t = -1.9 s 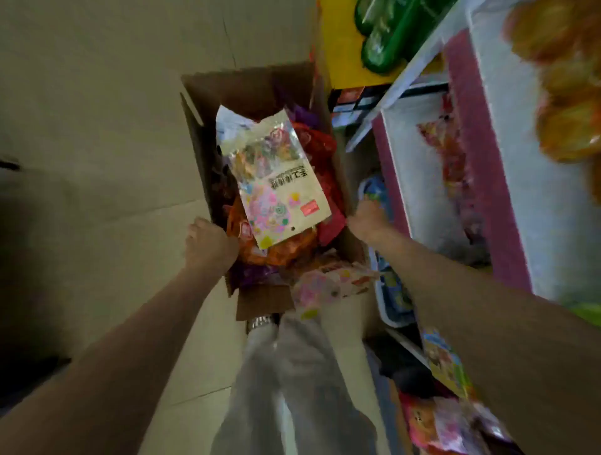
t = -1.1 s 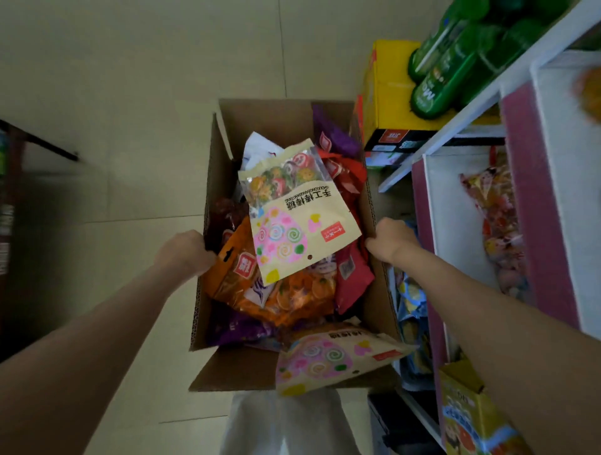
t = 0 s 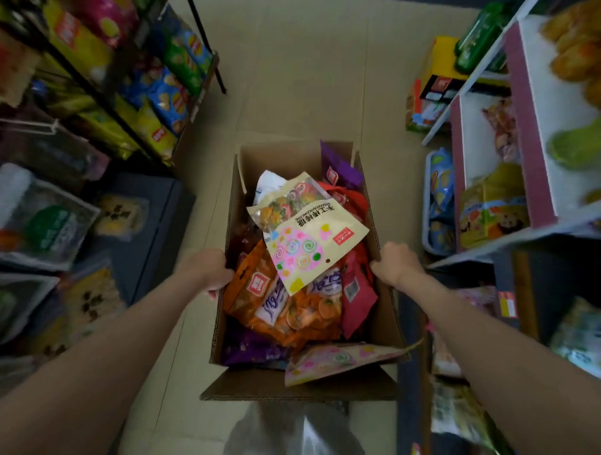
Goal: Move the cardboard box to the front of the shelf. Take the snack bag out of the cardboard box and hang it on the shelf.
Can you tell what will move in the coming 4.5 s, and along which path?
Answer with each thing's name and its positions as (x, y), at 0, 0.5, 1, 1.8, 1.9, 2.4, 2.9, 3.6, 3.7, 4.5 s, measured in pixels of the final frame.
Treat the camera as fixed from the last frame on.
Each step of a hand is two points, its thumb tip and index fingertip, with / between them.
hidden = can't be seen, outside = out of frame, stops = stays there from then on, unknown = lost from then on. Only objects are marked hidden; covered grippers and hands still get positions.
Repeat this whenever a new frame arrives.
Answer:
open cardboard box: (300, 272) outside outside outside outside stops
cream lollipop bag: (306, 231) outside outside outside outside outside hidden hidden hidden hidden
White Rabbit candy bag: (269, 185) (124, 412) outside outside stops
orange candy bag: (316, 305) outside outside outside stops
orange candy bag: (261, 291) outside outside outside stops
left hand: (231, 269)/(224, 286) outside outside outside outside outside unknown
right hand: (374, 261)/(382, 269) outside outside outside outside outside unknown

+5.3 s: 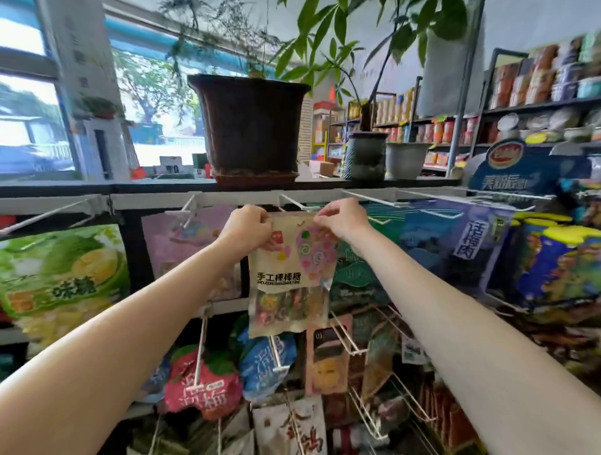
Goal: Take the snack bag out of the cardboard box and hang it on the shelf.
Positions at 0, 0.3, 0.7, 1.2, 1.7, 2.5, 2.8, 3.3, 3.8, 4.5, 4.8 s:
cream lollipop bag: (291, 275) (294, 269) (288, 256) (226, 346) hidden hidden hidden hidden hidden hidden hidden
left hand: (268, 217)/(273, 231) (261, 231)/(261, 211) (249, 298)/(261, 267) outside outside outside outside unknown
right hand: (312, 216)/(313, 218) (310, 211)/(306, 207) (312, 271)/(291, 270) outside outside outside outside unknown

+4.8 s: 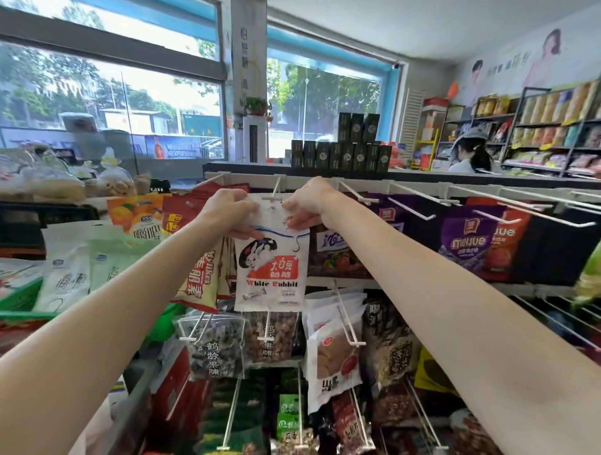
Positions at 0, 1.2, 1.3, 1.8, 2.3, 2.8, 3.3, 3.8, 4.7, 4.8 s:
White Rabbit candy bag: (272, 253) hidden hidden hidden hidden (280, 231) (280, 231) hidden hidden hidden
White Rabbit candy bag: outside outside outside outside outside (550, 401) (329, 310) (283, 253) (272, 245) (274, 244)
left hand: (258, 205)/(258, 206) outside outside outside outside (515, 375)/(507, 361) (308, 255)/(310, 262) (264, 197)/(262, 198) (254, 203)/(257, 187) (250, 211)/(250, 194)
right hand: (287, 207)/(290, 209) outside outside outside outside (500, 347)/(521, 360) (356, 253)/(343, 257) (311, 214)/(281, 200) (294, 218)/(282, 208) (299, 224)/(292, 220)

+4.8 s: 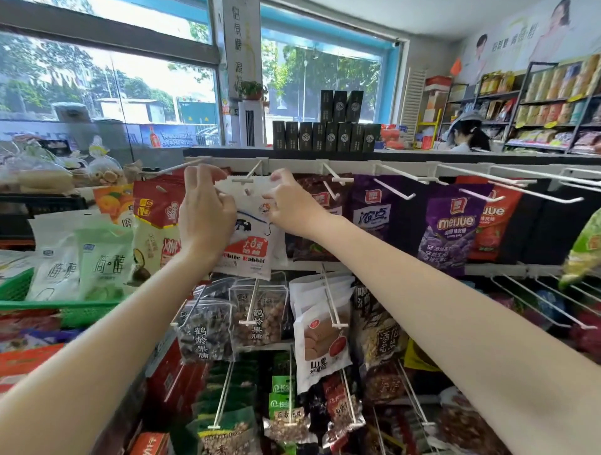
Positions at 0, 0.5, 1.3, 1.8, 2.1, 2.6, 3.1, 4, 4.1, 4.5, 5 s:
White Rabbit candy bag: (249, 228) (276, 240) (276, 240) (276, 240) (276, 240) (276, 240) (276, 240) hidden hidden hidden hidden
White Rabbit candy bag: outside outside outside outside outside (460, 391) (268, 268) (260, 230) (238, 236) stops
left hand: (221, 194)/(221, 177) (384, 353)/(384, 344) outside outside outside (483, 361)/(481, 359) (257, 228)/(252, 218) (245, 228)/(247, 207) (280, 254)/(281, 240) (422, 399)/(422, 378) outside
right hand: (275, 207)/(269, 203) (413, 346)/(408, 348) outside outside outside (504, 359)/(486, 349) (279, 221)/(281, 224) (274, 204)/(264, 203) (293, 233)/(282, 234) (453, 380)/(440, 384) outside

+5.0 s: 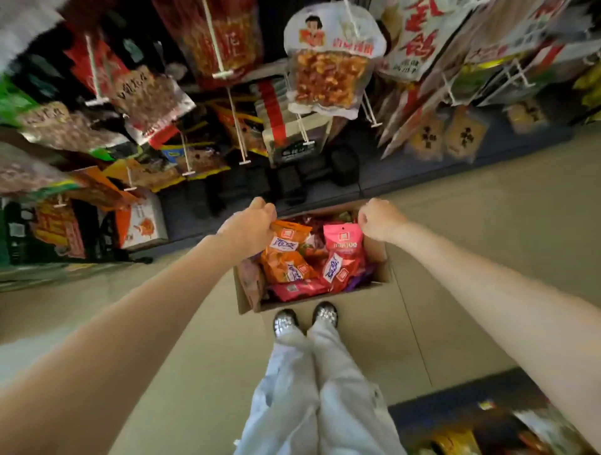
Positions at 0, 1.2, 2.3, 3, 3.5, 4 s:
orange candy bag: (291, 269) (334, 143) hidden hidden hidden hidden
left hand: (267, 228)/(271, 213) (317, 72)/(299, 63) unknown
right hand: (365, 221)/(362, 225) (295, 38)/(350, 88) unknown

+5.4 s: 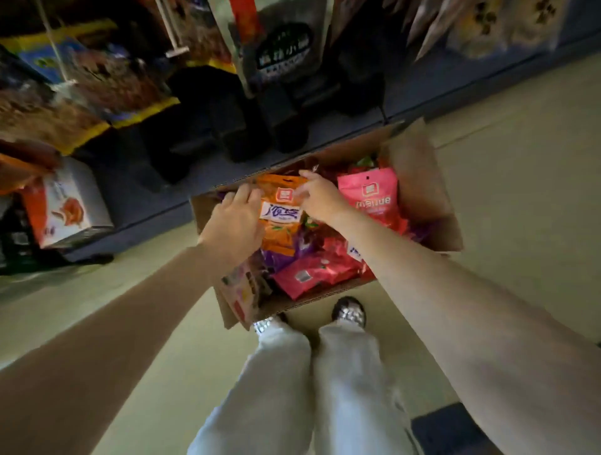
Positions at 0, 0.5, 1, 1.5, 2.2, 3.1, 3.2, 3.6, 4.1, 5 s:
dark maroon candy bag: (315, 230) (315, 230) (315, 230) (315, 230) (315, 230) (315, 230) (315, 230) (315, 230) (307, 203) hidden
left hand: (261, 221)/(259, 187) (262, 213)/(268, 165) unknown
right hand: (305, 198)/(295, 196) (280, 190)/(291, 208) unknown

